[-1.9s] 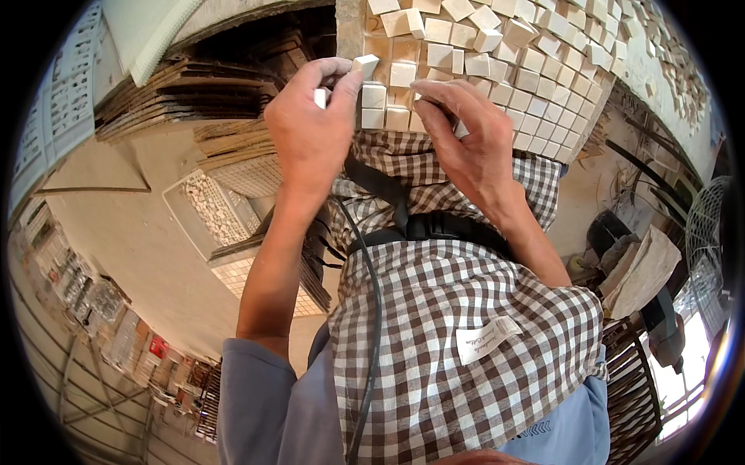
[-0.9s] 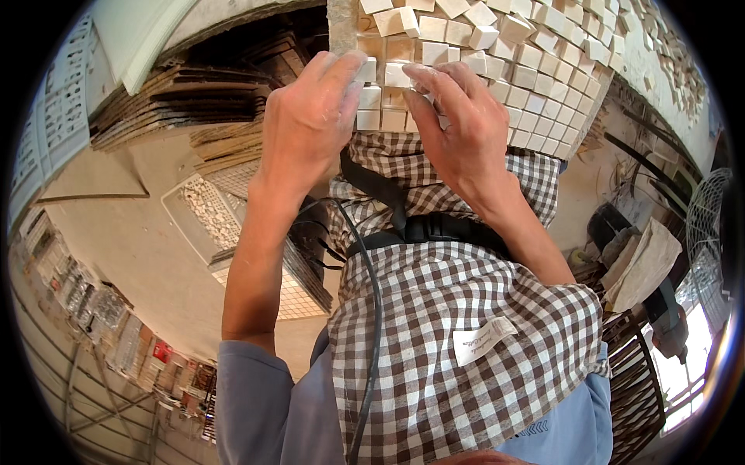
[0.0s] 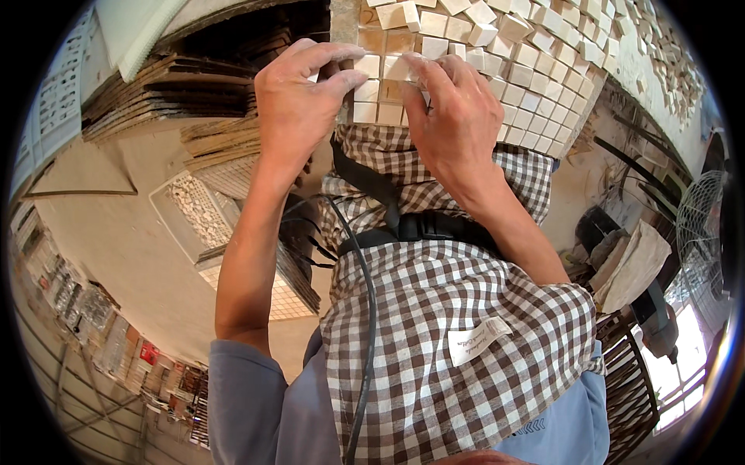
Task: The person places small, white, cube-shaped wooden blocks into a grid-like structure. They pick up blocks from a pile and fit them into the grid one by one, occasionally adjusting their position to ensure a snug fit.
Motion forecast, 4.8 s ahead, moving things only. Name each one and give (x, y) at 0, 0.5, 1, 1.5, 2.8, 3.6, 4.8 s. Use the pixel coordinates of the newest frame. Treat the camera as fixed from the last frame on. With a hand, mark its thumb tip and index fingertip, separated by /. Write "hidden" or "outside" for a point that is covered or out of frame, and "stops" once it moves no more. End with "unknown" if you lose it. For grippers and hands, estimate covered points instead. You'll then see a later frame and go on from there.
small white wooden block: hidden (320, 76) (308, 115) hidden hidden hidden (341, 114)
small white wooden block: (396, 67) (397, 69) (394, 94) (394, 91) hidden hidden hidden
small white wooden block: (434, 48) (434, 48) (434, 48) (434, 48) (435, 52) (434, 71) (367, 66)
small white wooden block: (472, 60) (472, 60) (472, 60) (472, 60) (487, 78) (443, 89) (394, 66)
left hand: (358, 76)/(359, 50) (359, 74)/(362, 48) (345, 93)/(338, 68) (378, 104)/(378, 96) (428, 62)/(427, 41) (428, 79)/(434, 81) (365, 81)/(362, 61)
right hand: (409, 84)/(409, 60) (410, 84)/(412, 69) (419, 102)/(419, 95) (410, 108)/(410, 105) (498, 86)/(489, 81) (449, 104)/(455, 87) (407, 82)/(409, 56)

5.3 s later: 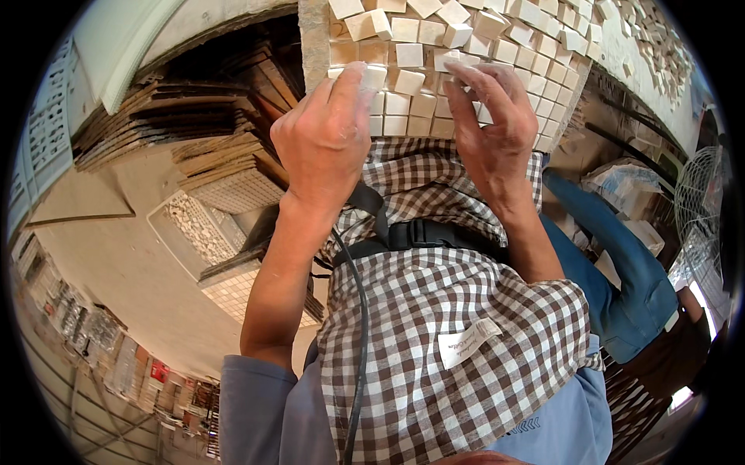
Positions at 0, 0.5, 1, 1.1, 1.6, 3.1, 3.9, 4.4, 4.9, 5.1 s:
small white wooden block: (409, 55) (409, 55) (409, 55) (409, 55) (410, 53) (423, 103) (425, 83) (422, 82) hidden hidden
small white wooden block: (446, 60) (446, 60) (446, 60) (446, 60) (446, 60) (446, 60) (446, 60) (446, 60) (425, 63) (421, 60)
left hand: (364, 92)/(363, 68) (363, 91)/(360, 68) (381, 91)/(388, 68) (381, 92)/(392, 70) (385, 92)/(393, 72) (394, 99)/(394, 81) (414, 100)/(412, 95) (408, 91)/(408, 84) (406, 76)/(399, 72) (407, 69)/(394, 65)
right hand: (445, 87)/(449, 69) (419, 95)/(419, 76) (412, 89)/(415, 84) (421, 85)/(422, 79) (425, 70)/(421, 54) (438, 108)/(439, 88) (442, 102)/(441, 94) (463, 85)/(473, 69) (430, 94)/(427, 80) (435, 96)/(433, 82)

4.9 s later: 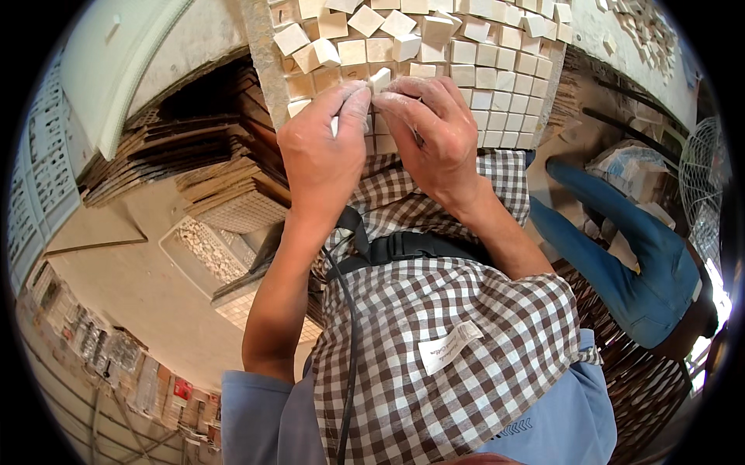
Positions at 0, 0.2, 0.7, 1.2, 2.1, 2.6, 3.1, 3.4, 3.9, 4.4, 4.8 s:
small white wooden block: (335, 126) (336, 112) (321, 120) (311, 132) (261, 152) (273, 130) (278, 121) (273, 117) (275, 120) (282, 131) (297, 138)
small white wooden block: (380, 80) (375, 78) (377, 93) (363, 99) (297, 98) (298, 89) stops
chipped white wooden block: (326, 52) (326, 52) (326, 52) (326, 52) (326, 52) (326, 52) (326, 52) (326, 45) (333, 82) (340, 79) (340, 93)
left hand: (365, 96)/(360, 92) (366, 89)/(355, 85) (364, 99)/(359, 97) (350, 111)/(353, 107) (284, 119)/(285, 114) (295, 100)/(286, 98) (296, 95)/(292, 96) (296, 93)/(294, 95) (295, 91)/(289, 91) (302, 94)/(300, 88) (322, 99)/(341, 97)
right hand: (393, 109)/(383, 97) (398, 110)/(389, 98) (389, 111)/(388, 80) (380, 114)/(380, 83) (324, 108)/(317, 83) (322, 101)/(317, 75) (329, 91)/(330, 83) (332, 68)/(344, 49) (353, 79)/(352, 71) (362, 73)/(361, 66) (366, 83)/(359, 90)

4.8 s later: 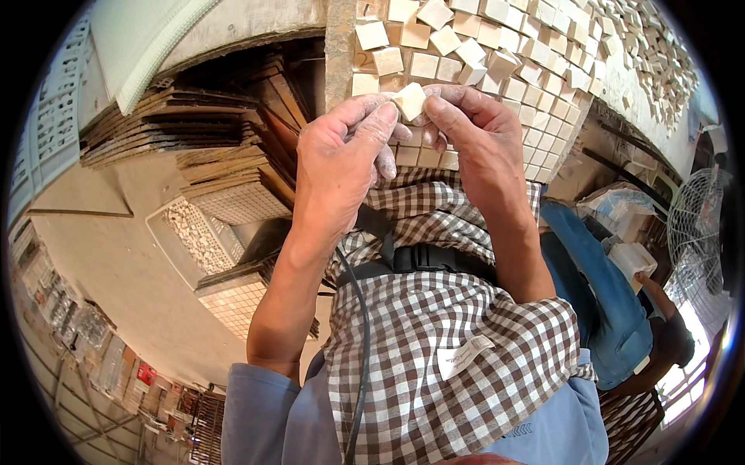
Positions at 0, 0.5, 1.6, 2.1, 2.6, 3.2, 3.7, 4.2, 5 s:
small white wooden block: (350, 134) (371, 149) (402, 130) (408, 133) (414, 133) (413, 136) (390, 135) hidden hidden
chipped white wooden block: (409, 101) (414, 110) (464, 119) (467, 118) (468, 118) (470, 120) (475, 121) (469, 133) (458, 143)
left hand: (390, 102)/(402, 104) (364, 95)/(405, 107) (422, 146)/(415, 101) (431, 146)/(417, 126) (430, 153)/(419, 116) (426, 154)/(420, 116) (415, 135)/(416, 132) (444, 129)/(452, 125) (448, 135)/(451, 147)
right hand: (432, 98)/(418, 101) (438, 105)/(422, 106) (488, 120)/(463, 109) (489, 120)/(465, 110) (492, 120)/(467, 113) (490, 121)/(470, 113) (495, 121)/(473, 117) (488, 133)/(463, 123) (467, 153)/(457, 144)

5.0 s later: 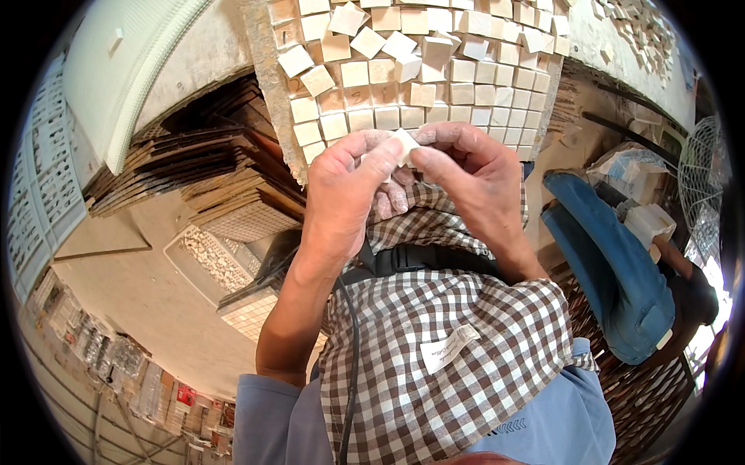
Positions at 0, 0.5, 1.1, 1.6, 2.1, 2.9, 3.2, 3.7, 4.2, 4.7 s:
small white wooden block: hidden (352, 172) hidden hidden (233, 214) hidden hidden hidden hidden hidden
chipped white wooden block: (403, 144) hidden hidden hidden (230, 204) hidden hidden hidden hidden hidden
small white wooden block: (407, 67) (407, 67) (411, 71) (410, 130) (429, 109) (422, 117) (402, 131) (382, 141) (351, 106) (337, 101)
left hand: (393, 138)/(404, 147) (350, 145)/(371, 135) (400, 84)/(397, 63) (385, 151)/(405, 141) (203, 196)/(226, 196) (207, 230)/(199, 221) (344, 146)/(351, 124) (369, 142)/(372, 131) (309, 130)/(303, 115) (329, 119)/(321, 106)
right hand: (419, 150)/(411, 142) (449, 98)/(451, 73) (458, 75)/(460, 47) (419, 139)/(407, 111) (444, 114)/(438, 94) (438, 115)/(430, 106) (419, 127)/(409, 122) (403, 156)/(396, 117) (370, 121)/(368, 96) (356, 114)/(359, 107)

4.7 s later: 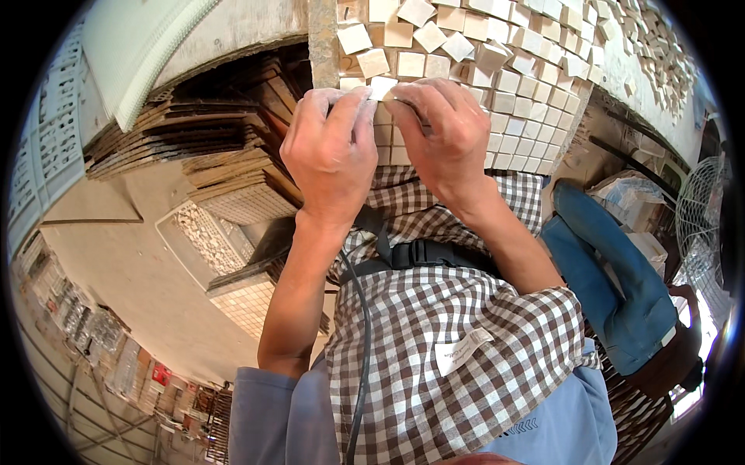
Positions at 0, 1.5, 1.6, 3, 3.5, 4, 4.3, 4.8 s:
small white wooden block: (354, 38) (341, 54) (337, 61) hidden hidden hidden hidden hidden
small white wooden block: (430, 37) (430, 37) (430, 37) (430, 37) (430, 37) (410, 10) (417, 7) (429, 36)
left hand: (367, 104)/(363, 89) (326, 64)/(333, 36) (326, 68)/(334, 39) (368, 65)/(368, 47) (368, 59)/(366, 51) (365, 53)/(369, 34) (365, 39)/(368, 25) (371, 76)/(377, 51)
right hand: (395, 104)/(401, 97) (388, 75)/(398, 63) (388, 76)/(398, 64) (408, 61)/(404, 63) (424, 47)/(424, 39) (413, 29)/(425, 9) (431, 12)/(432, 3) (425, 75)/(427, 74)

